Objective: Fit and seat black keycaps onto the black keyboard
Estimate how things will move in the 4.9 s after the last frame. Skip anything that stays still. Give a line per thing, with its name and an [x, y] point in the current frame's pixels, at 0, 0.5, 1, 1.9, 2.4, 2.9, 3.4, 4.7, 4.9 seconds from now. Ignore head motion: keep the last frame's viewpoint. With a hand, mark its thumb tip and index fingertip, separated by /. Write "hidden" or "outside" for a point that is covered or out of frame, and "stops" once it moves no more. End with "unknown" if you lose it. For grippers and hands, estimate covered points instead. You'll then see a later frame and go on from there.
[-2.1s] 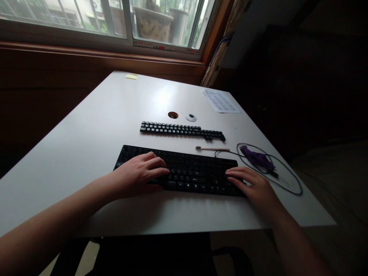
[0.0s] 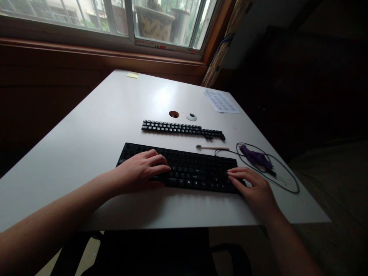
left hand: [163, 183]/[171, 170] [163, 183]/[171, 171] [162, 183]/[171, 170] [163, 183]/[171, 171] [163, 182]/[171, 171] [163, 183]/[171, 170] [146, 144]/[146, 142] [128, 146]/[127, 146] [128, 147]/[128, 146]
right hand: [231, 178]/[229, 178] [231, 180]/[228, 179] [224, 192]/[228, 175] [224, 189]/[226, 176] [225, 189]/[229, 174] [225, 189]/[228, 175] [227, 189]/[230, 173] [226, 156]/[219, 152] [218, 143]/[211, 137]

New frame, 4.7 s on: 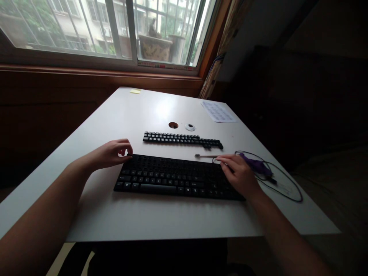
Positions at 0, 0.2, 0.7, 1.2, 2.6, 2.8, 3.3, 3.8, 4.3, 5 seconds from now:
black keycap: [205, 146] [205, 146] [204, 145] [202, 151] [230, 181] stops
right hand: [223, 165]/[216, 160] [216, 152]/[208, 146] [212, 151]/[206, 146] [207, 151]/[204, 148] [235, 186]/[230, 182] [235, 185]/[230, 181] [233, 184]/[231, 182] [233, 184]/[232, 184] [235, 190]/[231, 184] [229, 198]/[230, 184]

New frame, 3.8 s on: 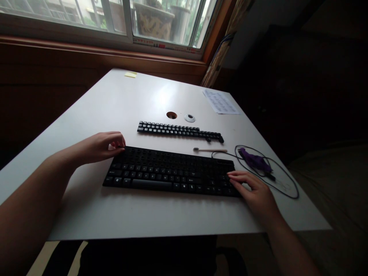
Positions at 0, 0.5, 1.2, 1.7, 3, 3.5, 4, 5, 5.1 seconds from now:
left hand: [123, 151]/[122, 150] [123, 151]/[122, 150] [122, 151]/[122, 150] [123, 151]/[122, 150] [125, 144]/[122, 145] stops
right hand: [232, 181]/[231, 181] [233, 186]/[230, 180] [227, 194]/[229, 181] [225, 195]/[228, 181] [225, 194]/[229, 174] [233, 192]/[231, 181] [229, 197]/[228, 182] stops

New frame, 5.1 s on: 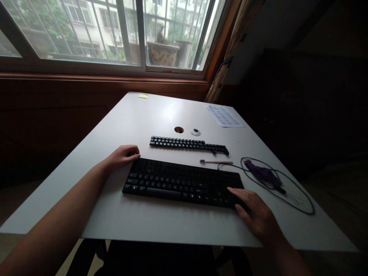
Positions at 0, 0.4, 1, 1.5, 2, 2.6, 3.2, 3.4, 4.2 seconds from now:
black keycap: [214, 153] [214, 153] [215, 152] [215, 156] [228, 162] [242, 187] [241, 190] stops
right hand: [237, 207]/[232, 191] [231, 166]/[228, 156] [220, 159]/[216, 150] [218, 158]/[213, 155] [232, 164]/[228, 161] [245, 191]/[243, 186] [247, 195]/[242, 191] [248, 195]/[241, 192] [240, 207]/[240, 188]

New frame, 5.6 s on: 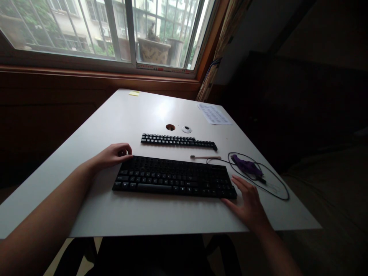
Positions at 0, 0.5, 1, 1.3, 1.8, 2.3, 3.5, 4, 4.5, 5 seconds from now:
black keycap: [143, 140] [143, 140] [143, 140] [143, 140] [143, 140] [143, 140] [143, 140] [142, 140] [140, 142] [131, 146]
left hand: [133, 157]/[130, 156] [133, 157]/[130, 157] [132, 156]/[130, 156] [132, 155]/[131, 156] [132, 155]/[131, 157] [132, 155]/[131, 157] [132, 147]/[134, 146] [136, 144]/[142, 140] [138, 144]/[142, 144] [130, 148]/[131, 145]
right hand: [226, 197]/[232, 179] [226, 197]/[231, 181] [228, 196]/[230, 181] [229, 196]/[229, 181] [229, 194]/[229, 180] [233, 193]/[233, 180] [234, 195]/[229, 182] [231, 194]/[230, 181] stops

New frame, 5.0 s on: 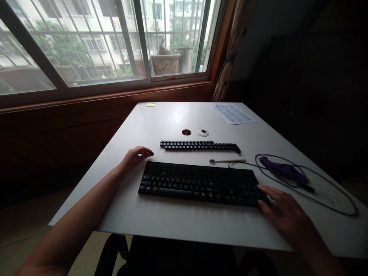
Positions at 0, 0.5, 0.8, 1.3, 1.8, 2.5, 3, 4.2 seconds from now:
black keycap: [152, 154] [146, 172] [146, 171] [148, 172] [146, 173] [147, 172] [147, 172] hidden
left hand: [151, 155]/[152, 153] [144, 175]/[146, 173] [145, 174]/[148, 173] [144, 176]/[151, 174] [138, 170]/[143, 166] [141, 176]/[147, 172] [141, 176]/[147, 172] [140, 172]/[145, 167]
right hand: [261, 204]/[260, 188] [261, 203]/[260, 188] [261, 203]/[259, 187] [261, 202]/[258, 187] [253, 201]/[249, 190] [153, 191]/[149, 171] [154, 190]/[147, 171] [148, 197]/[142, 176]

